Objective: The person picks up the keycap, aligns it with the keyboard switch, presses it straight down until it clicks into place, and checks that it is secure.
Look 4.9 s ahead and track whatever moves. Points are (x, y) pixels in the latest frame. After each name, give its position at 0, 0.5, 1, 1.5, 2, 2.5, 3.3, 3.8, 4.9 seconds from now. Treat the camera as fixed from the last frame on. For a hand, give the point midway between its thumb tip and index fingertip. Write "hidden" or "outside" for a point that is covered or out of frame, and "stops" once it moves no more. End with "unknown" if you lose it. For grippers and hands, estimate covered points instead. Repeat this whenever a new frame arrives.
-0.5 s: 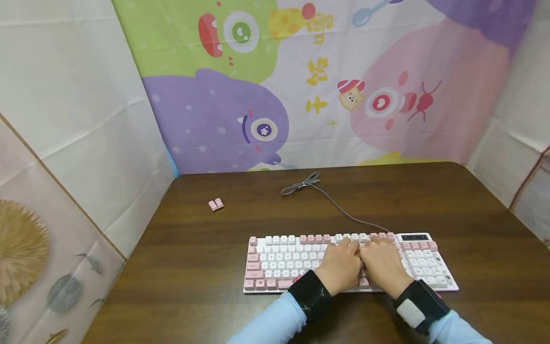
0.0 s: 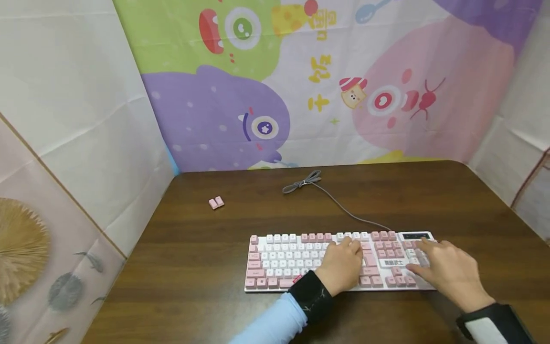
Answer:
left hand: (350, 257) (351, 256) (350, 254) (314, 226) (269, 209) (246, 205) (221, 204) (219, 208) (225, 224)
right hand: (399, 253) (429, 279) stops

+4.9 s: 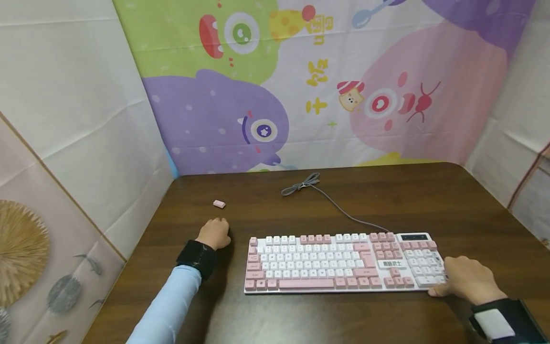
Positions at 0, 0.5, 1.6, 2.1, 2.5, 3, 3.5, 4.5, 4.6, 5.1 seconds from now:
pink plus keycap: hidden hidden (236, 234) (279, 238) (320, 242) (381, 249) (444, 254) stops
left hand: (225, 227) (224, 235) (237, 234) (265, 224) (328, 234) (374, 238) (419, 253) (429, 257) stops
right hand: (427, 279) (428, 279) (428, 280) (404, 265) (346, 255) (373, 252) (428, 258) (434, 260) stops

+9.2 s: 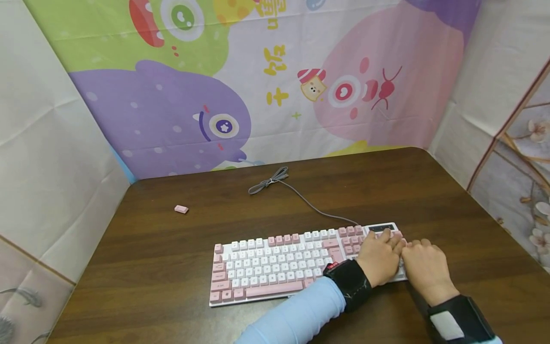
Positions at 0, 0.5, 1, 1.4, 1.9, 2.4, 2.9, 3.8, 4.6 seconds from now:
left hand: (392, 247) (391, 247) (392, 249) (391, 249) (391, 248) (392, 249) (364, 240) (188, 210) (183, 210)
right hand: (401, 247) (402, 247) (401, 250) (400, 254) (400, 252) (401, 261) (398, 266) stops

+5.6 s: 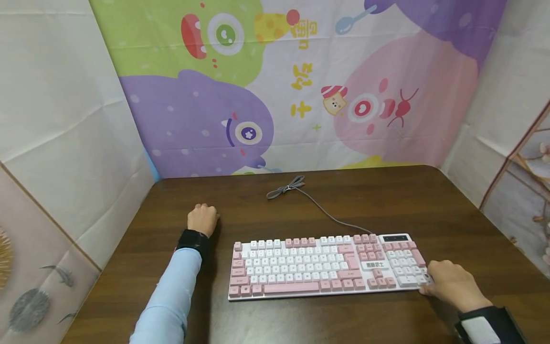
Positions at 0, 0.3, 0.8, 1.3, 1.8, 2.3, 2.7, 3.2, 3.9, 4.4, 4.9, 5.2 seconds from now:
pink enter keycap: hidden hidden hidden hidden hidden (399, 256) (418, 257) (438, 258) (433, 265) stops
left hand: (217, 212) (222, 214) (235, 220) (266, 220) (332, 236) (389, 258) (420, 265) (406, 257) (403, 254) (409, 252) (417, 255) (418, 255)
right hand: (415, 281) (415, 280) (415, 280) (404, 273) (362, 252) (383, 262) (415, 269) (428, 255) (424, 260) (422, 257) (423, 263) (420, 264)

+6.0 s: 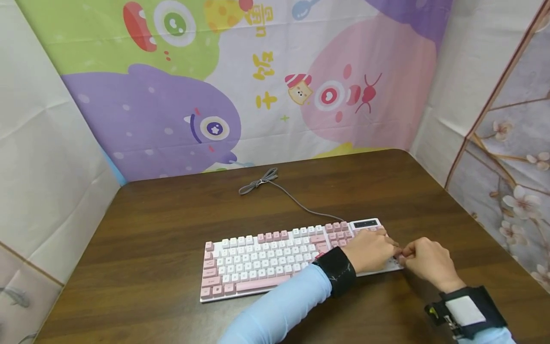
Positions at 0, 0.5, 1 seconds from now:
right hand: (392, 256) (390, 256) (393, 267)

